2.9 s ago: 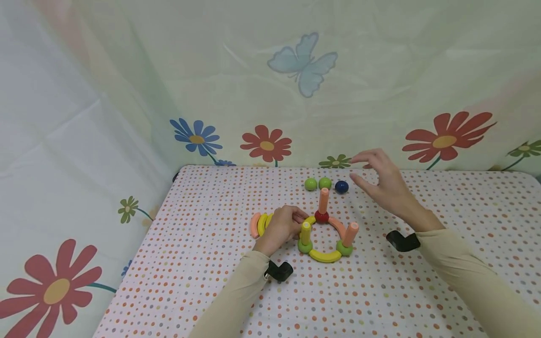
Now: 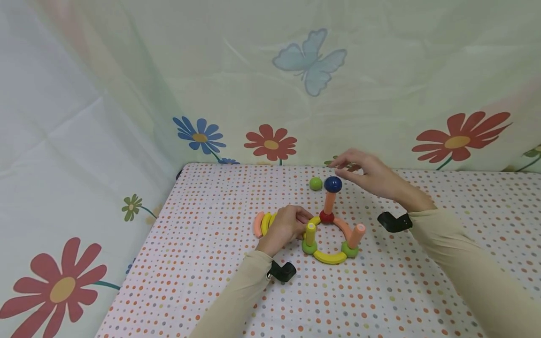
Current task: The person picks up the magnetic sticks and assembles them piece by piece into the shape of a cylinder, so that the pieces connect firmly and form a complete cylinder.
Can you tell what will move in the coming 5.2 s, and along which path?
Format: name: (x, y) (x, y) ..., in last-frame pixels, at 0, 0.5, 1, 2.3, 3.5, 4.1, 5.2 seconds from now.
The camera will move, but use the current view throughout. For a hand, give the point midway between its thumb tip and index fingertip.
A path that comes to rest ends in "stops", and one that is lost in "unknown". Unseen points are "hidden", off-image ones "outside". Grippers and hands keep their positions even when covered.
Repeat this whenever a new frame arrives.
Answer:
green magnetic ball: hidden hidden (349, 193) (366, 222) stops
green magnetic ball: (315, 183) (315, 183) (315, 183) (315, 183) (315, 183) (319, 184) (306, 215)
left hand: (322, 224) (323, 225) (323, 225) (323, 224) (324, 217) (334, 188) (325, 219)
right hand: (345, 171) (340, 189) (356, 197) (371, 235) (359, 252) (357, 256) (358, 256)

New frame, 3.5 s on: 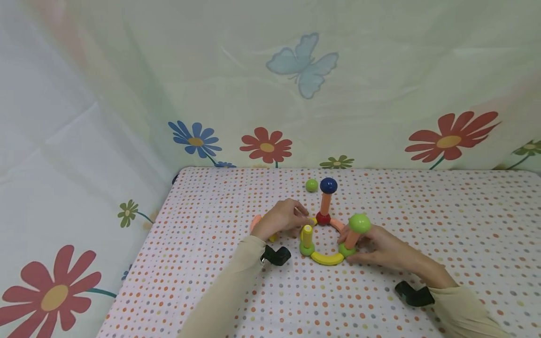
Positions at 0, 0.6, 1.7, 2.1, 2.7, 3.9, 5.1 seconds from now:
green magnetic ball: (312, 186) (315, 186) (302, 217) (309, 223) stops
yellow curved magnetic stick: hidden hidden hidden hidden hidden (282, 226) (308, 194)
left hand: (321, 218) (330, 189) (321, 221) (329, 228) (327, 230) (296, 228) (325, 195)
right hand: (355, 252) (353, 257) (354, 257) (353, 256) (352, 254) (374, 218) (339, 189)

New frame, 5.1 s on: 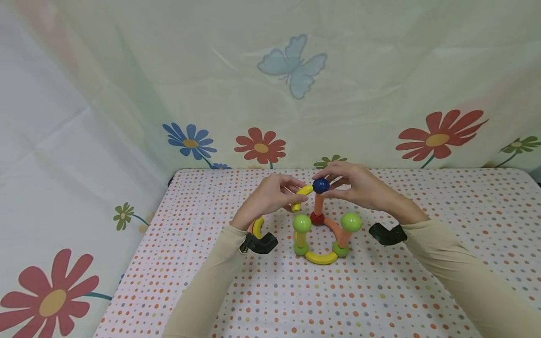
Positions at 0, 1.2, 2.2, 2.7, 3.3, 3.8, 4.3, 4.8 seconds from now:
blue magnetic ball: (320, 186) (321, 186) (321, 186) (321, 186) (341, 190) (359, 217) (359, 227) (355, 226)
green magnetic ball: (351, 222) (351, 222) (351, 222) (351, 222) (347, 232) (312, 232) (304, 227) (304, 227)
green magnetic ball: (302, 223) (300, 220) (301, 219) (301, 220) (303, 206) (317, 191) (324, 194) (323, 193)
yellow curved magnetic stick: (301, 194) (296, 202) (301, 197) (301, 196) (317, 189) (343, 195) (349, 202) (346, 201)
left hand: (317, 195) (314, 193) (318, 245) (319, 248) (316, 234) (323, 214) (328, 214) (332, 212)
right hand: (331, 189) (310, 226) (348, 216) (331, 218) (343, 222) (353, 241) (354, 249) (352, 243)

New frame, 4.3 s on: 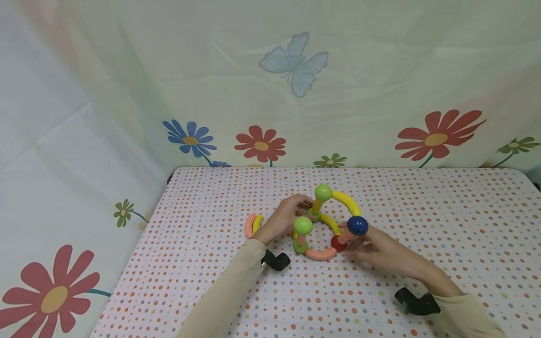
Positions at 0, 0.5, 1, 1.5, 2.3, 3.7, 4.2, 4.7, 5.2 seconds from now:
yellow curved magnetic stick: (257, 224) (257, 224) (257, 224) (257, 224) (262, 222) (298, 199) (297, 201) (299, 199) (301, 198)
left hand: (327, 213) (331, 211) (330, 211) (326, 209) (277, 221) (316, 193) (314, 193) (315, 193) (307, 197)
right hand: (352, 247) (351, 241) (348, 241) (366, 218) (328, 194) (329, 190) (309, 233) (309, 232) (345, 195)

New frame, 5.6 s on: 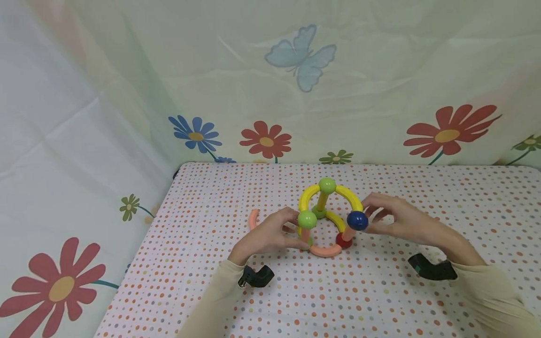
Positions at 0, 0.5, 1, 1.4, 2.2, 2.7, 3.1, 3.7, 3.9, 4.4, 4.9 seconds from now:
blue magnetic ball: (358, 221) (355, 221) (355, 219) (355, 219) (355, 221) (333, 229) (314, 223) (308, 219) stops
green magnetic ball: (307, 220) (305, 219) (304, 217) (304, 217) (305, 216) (307, 192) (323, 184) (330, 186) stops
green magnetic ball: (327, 186) (326, 186) (325, 183) (326, 184) (328, 184) (353, 193) (361, 212) (359, 222) stops
yellow curved magnetic stick: (350, 195) (348, 195) (348, 194) (348, 194) (350, 196) (356, 217) (340, 230) (332, 233) stops
yellow curved magnetic stick: (307, 195) (306, 195) (305, 193) (305, 194) (306, 193) (330, 183) (346, 189) (349, 193) stops
pink curved magnetic stick: (253, 220) (253, 220) (253, 220) (253, 220) (253, 220) (253, 220) (253, 220) (253, 220) (253, 220) (249, 218) (267, 205)
left hand: (320, 236) (323, 239) (321, 239) (322, 238) (322, 236) (323, 215) (332, 209) (331, 211) (315, 204) (265, 211) (287, 204)
right hand: (369, 220) (353, 239) (355, 240) (364, 224) (332, 211) (352, 217) (364, 236) (378, 223) (378, 193) (338, 189) (338, 190)

